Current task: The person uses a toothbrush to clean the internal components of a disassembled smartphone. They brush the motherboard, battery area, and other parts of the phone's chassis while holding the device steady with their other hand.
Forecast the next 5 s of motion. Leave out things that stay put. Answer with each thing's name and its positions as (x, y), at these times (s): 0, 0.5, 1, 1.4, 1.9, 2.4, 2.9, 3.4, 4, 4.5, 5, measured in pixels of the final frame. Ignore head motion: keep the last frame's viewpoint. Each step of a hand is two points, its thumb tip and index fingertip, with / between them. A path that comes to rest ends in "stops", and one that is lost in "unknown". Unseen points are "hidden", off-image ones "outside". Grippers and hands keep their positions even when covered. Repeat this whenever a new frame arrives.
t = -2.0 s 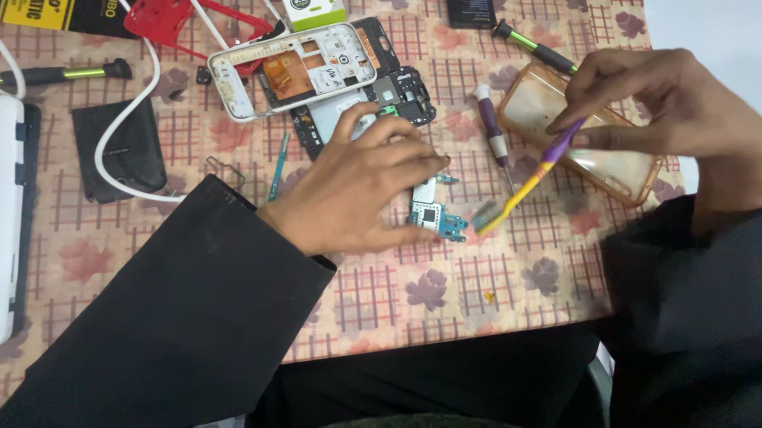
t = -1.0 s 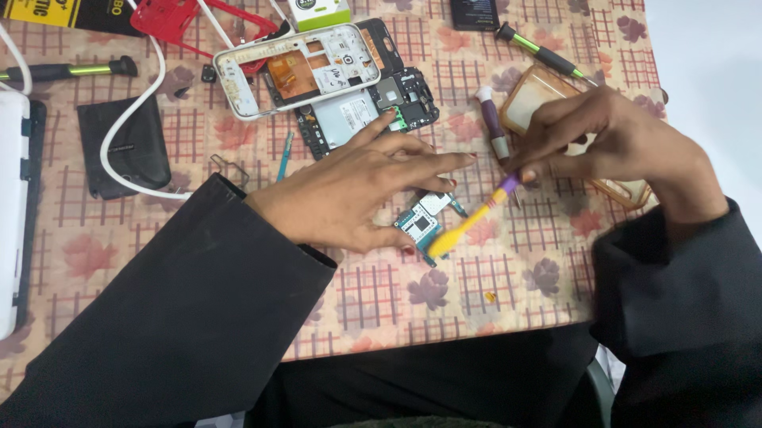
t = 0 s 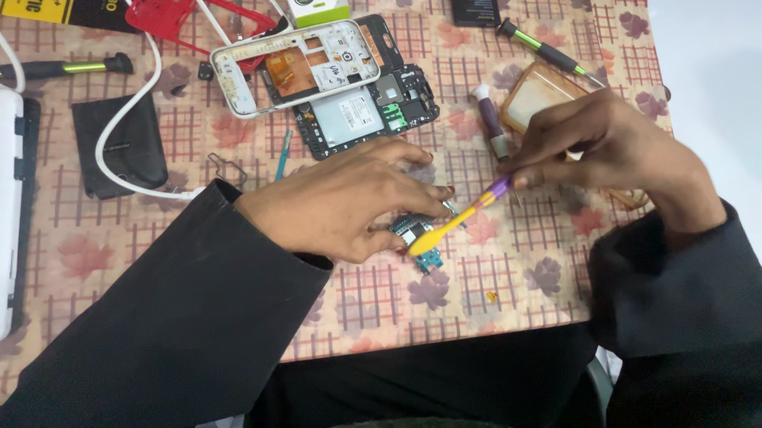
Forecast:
yellow and purple toothbrush: (491, 195) (502, 191) (492, 187) (500, 186) (512, 173) (506, 162) (514, 161) (515, 167) (503, 159) (499, 147) (494, 164)
teal phone motherboard: (419, 233) (418, 232) (416, 232) (415, 232) (397, 229) (395, 192) (400, 181) (401, 179) (402, 178) (403, 195) (401, 192)
left hand: (389, 238)/(441, 211) (399, 253)/(440, 220) (400, 259)/(446, 201) (402, 268)/(446, 187) (372, 247)/(439, 199) (397, 223)/(436, 164) (383, 210)/(429, 155) (404, 203)/(430, 150) (404, 203)/(424, 146) (382, 207)/(440, 160) (416, 232)/(438, 152)
right hand: (530, 190)/(513, 174) (539, 182)/(521, 169) (533, 185)/(518, 179) (536, 175)/(523, 167) (553, 159)/(538, 149) (556, 158)/(535, 139) (560, 153)/(543, 135) (559, 156)/(541, 139) (546, 155)/(534, 139) (544, 142)/(534, 124) (536, 153)/(521, 140)

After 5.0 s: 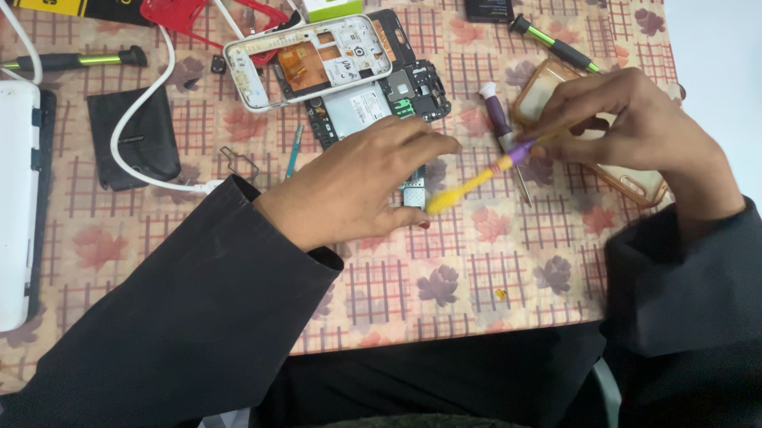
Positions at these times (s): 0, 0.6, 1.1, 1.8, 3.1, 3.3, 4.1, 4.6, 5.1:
yellow and purple toothbrush: (507, 160) (500, 135) (505, 145) (502, 158) (536, 87) (546, 47) (507, 79) (499, 72) (499, 72)
teal phone motherboard: (413, 187) (419, 191) (417, 189) (419, 182) (422, 189) (421, 172) (418, 189) (430, 198) (439, 215)
purple and white screwdriver: (506, 139) (506, 139) (506, 139) (506, 139) (506, 139) (506, 139) (506, 139) (493, 142) (480, 179)
left hand: (427, 227)/(451, 147) (420, 224)/(459, 143) (425, 223)/(457, 131) (423, 225)/(454, 131) (399, 205)/(474, 127) (428, 175)/(478, 116) (435, 227)/(439, 171) (464, 254)/(444, 201) (432, 268)/(435, 229)
right hand: (550, 150)/(535, 136) (546, 142)/(534, 123) (556, 146)/(547, 135) (551, 149)/(539, 139) (568, 92)/(565, 76) (578, 67)/(580, 53) (534, 109)/(534, 86) (501, 155)/(492, 85) (484, 188)/(535, 127)

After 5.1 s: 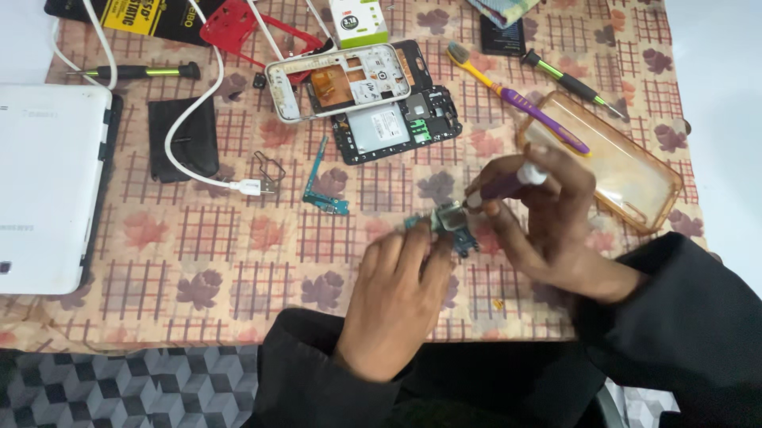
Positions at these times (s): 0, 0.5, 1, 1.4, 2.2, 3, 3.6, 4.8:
yellow and purple toothbrush: (510, 96) (510, 96) (510, 96) (510, 96) (510, 96) (510, 96) (515, 95) (457, 212)
teal phone motherboard: (448, 224) (448, 237) (441, 235) (384, 203) (334, 188) (324, 190) stops
purple and white screwdriver: (488, 193) (464, 163) (505, 133) (463, 112) (478, 210) (462, 137) (459, 154) (459, 154)
black phone chassis: (396, 125) (396, 125) (396, 125) (399, 124) (450, 221) (454, 245) (452, 243) (435, 224)
thin L-shaped teal circuit board: (310, 190) (310, 190) (310, 190) (310, 190) (286, 166) stops
left hand: (438, 272)/(443, 236) (452, 275)/(438, 244) (443, 274)/(437, 244) (418, 255)/(391, 226) (399, 253)/(365, 213) (430, 276)/(405, 258) (450, 288)/(429, 248) (414, 297)/(380, 275)
right hand: (491, 201)/(534, 148) (456, 168)/(474, 96) (500, 138)/(550, 73) (451, 121)/(447, 87) (454, 249)/(443, 227) (463, 154)/(460, 130) (516, 101)/(524, 88) (487, 204)/(465, 199)

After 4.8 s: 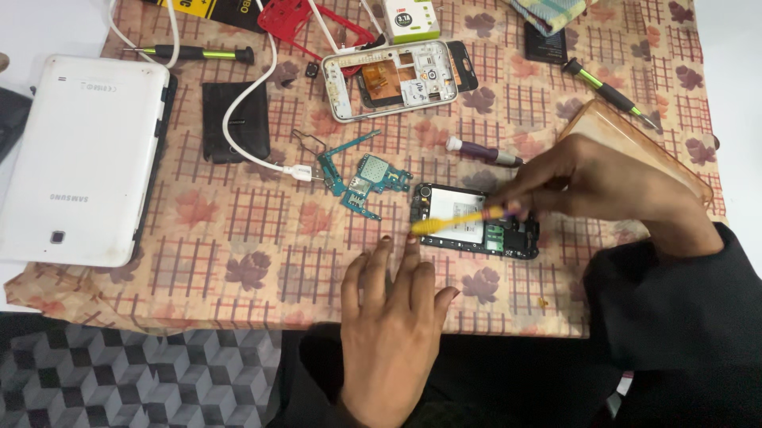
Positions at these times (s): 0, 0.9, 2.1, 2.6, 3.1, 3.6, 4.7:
yellow and purple toothbrush: (498, 212) (499, 205) (537, 196) (562, 197) (543, 183) (545, 191) (547, 216)
black phone chassis: (476, 222) (476, 222) (460, 246) (451, 241) stops
left hand: (454, 292)/(421, 269) (457, 294)/(420, 276) (494, 300)/(442, 234) (492, 291)/(486, 249) (504, 309)/(492, 266) (506, 308)/(484, 224) (505, 311)/(491, 222)
right hand: (523, 207)/(500, 200) (523, 208)/(498, 196) (571, 195)/(531, 192) (578, 192)/(550, 190) (577, 180)/(546, 172) (573, 195)/(546, 195) (568, 204)/(536, 197)

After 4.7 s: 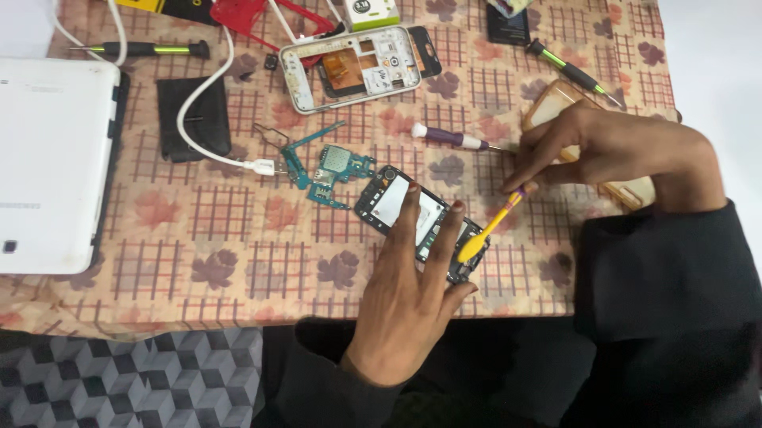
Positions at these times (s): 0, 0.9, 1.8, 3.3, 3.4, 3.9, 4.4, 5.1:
yellow and purple toothbrush: (517, 197) (484, 203) (480, 202) (485, 193) (484, 207) (530, 285) (525, 294) (537, 288)
left hand: (477, 294)/(455, 206) (482, 297)/(450, 205) (478, 296)/(450, 206) (477, 289)/(446, 207) (478, 291)/(445, 206) (478, 283)/(450, 221) (482, 284)/(454, 222) (479, 285)/(450, 238)
right hand: (538, 185)/(507, 180) (507, 200)/(476, 195) (504, 199)/(474, 191) (508, 194)/(485, 193) (508, 196)/(483, 195) (572, 308)/(541, 274) (571, 326)/(537, 287) (578, 314)/(548, 272)

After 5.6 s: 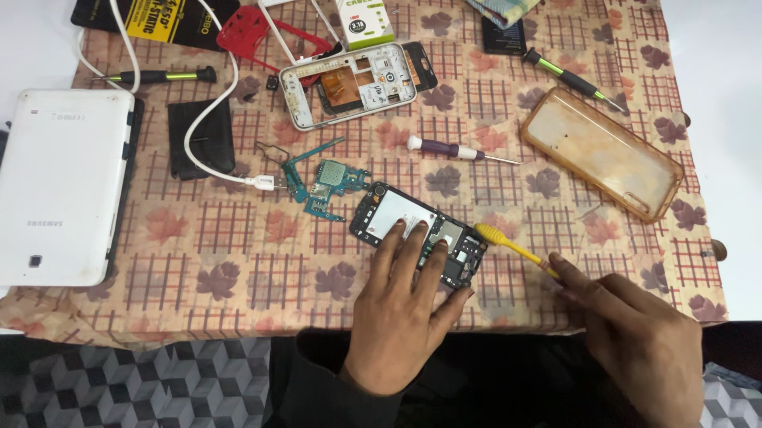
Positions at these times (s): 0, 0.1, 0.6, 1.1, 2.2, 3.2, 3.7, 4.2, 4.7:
yellow and purple toothbrush: (549, 267) (533, 287) (542, 276) (531, 281) (533, 278) (541, 268) (532, 284) (527, 297) (534, 289)
right hand: (587, 304)/(571, 264) (574, 317)/(548, 284) (579, 308)/(564, 277) (565, 308)/(550, 287) (572, 307)/(558, 287) (580, 304)/(565, 269) (572, 311)/(553, 282) (568, 321)/(543, 295) (571, 312)/(553, 289)

